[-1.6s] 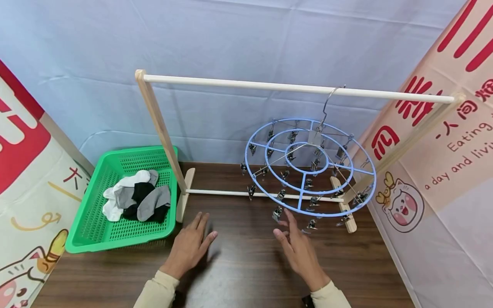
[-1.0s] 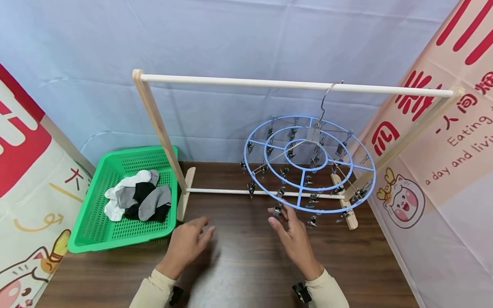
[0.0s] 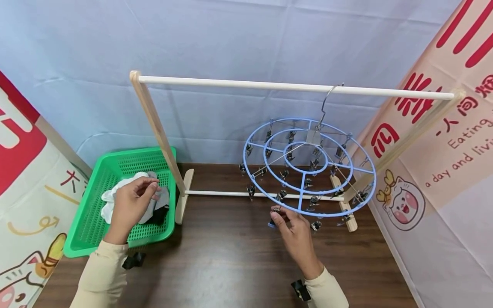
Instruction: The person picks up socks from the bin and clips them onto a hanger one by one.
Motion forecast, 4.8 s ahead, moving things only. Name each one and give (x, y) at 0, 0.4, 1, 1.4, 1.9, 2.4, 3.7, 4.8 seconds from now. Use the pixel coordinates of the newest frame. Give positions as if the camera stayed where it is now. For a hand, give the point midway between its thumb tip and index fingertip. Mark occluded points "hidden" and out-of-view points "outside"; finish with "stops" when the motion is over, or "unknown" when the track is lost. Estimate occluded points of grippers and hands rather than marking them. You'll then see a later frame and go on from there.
gray sock: (156, 202) (156, 202) (156, 202) (156, 202) (154, 204) (153, 199) (160, 188) (197, 205)
left hand: (165, 182) (163, 173) (165, 172) (169, 178) (166, 187) (164, 193) (166, 174) (203, 196)

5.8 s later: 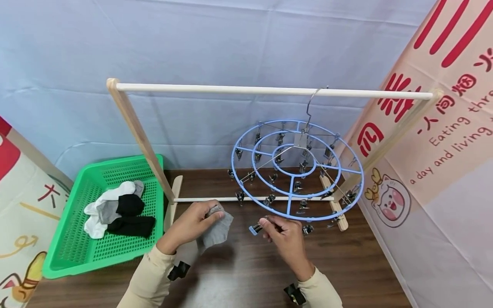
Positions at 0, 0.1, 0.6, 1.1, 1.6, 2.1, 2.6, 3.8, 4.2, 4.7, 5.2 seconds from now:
gray sock: (216, 230) (217, 231) (229, 237) (235, 239) (239, 240) (242, 241) (242, 241) (248, 238) (259, 237) (260, 237) (270, 238)
left hand: (230, 216) (232, 217) (244, 222) (249, 224) (251, 227) (253, 226) (254, 226) (248, 225) (235, 221) (206, 208) (187, 200)
right hand: (267, 223) (267, 223) (268, 221) (269, 220) (268, 222) (269, 221) (270, 222) (277, 223) (279, 223) (286, 223) (291, 220)

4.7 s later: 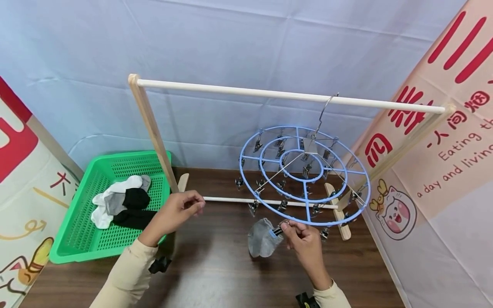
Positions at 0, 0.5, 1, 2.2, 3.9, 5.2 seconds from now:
gray sock: (263, 239) (273, 240) (281, 233) (309, 220) stops
gray sock: (115, 202) (115, 202) (115, 202) (115, 202) (123, 193) (131, 180)
left hand: (211, 206) (193, 197) (165, 181) (138, 169) (126, 190) (129, 166)
right hand: (289, 226) (294, 224) (301, 222) (320, 221) (326, 218) (329, 218)

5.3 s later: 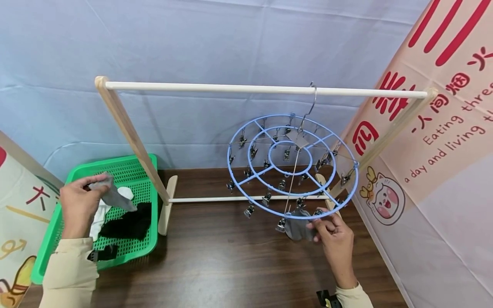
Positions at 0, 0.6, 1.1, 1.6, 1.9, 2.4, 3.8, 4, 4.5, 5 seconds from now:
gray sock: (114, 195) (131, 206) (137, 203) (156, 217) (165, 216) (186, 221) (226, 244) (231, 246) (244, 248) (249, 250)
left hand: (113, 180) (128, 185) (136, 188) (156, 197) (169, 200) (190, 205) (241, 232) (246, 234) (257, 236) (262, 237)
right hand: (322, 213) (316, 223) (301, 224) (291, 226) (285, 227) (286, 228) (292, 228) (294, 228) (295, 224) (295, 224)

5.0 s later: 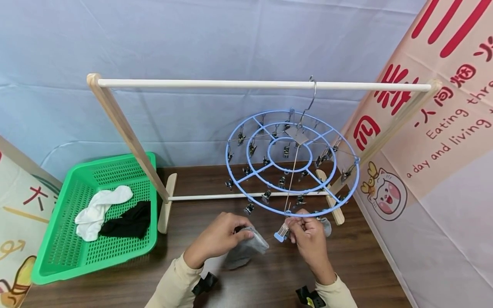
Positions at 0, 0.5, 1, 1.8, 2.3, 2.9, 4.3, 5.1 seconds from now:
gray sock: (247, 248) (258, 254) (263, 254) (266, 256) (266, 256) (266, 255) (272, 243) (277, 239)
left hand: (260, 235) (271, 238) (277, 239) (279, 237) (279, 237) (279, 235) (254, 227) (197, 207)

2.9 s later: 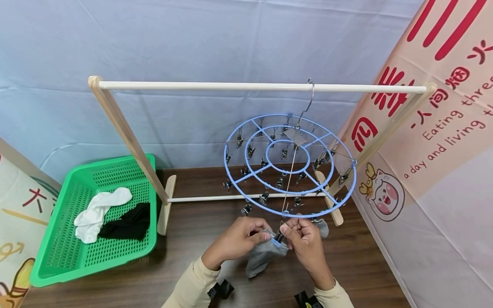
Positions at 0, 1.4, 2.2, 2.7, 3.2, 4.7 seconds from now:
gray sock: (264, 256) (271, 244) (276, 240) (284, 240) (296, 236) (306, 235)
left hand: (277, 236) (252, 228) (196, 208) (164, 202) (143, 196) (140, 199)
right hand: (290, 228) (289, 224) (297, 223) (307, 223) (315, 222) (325, 223)

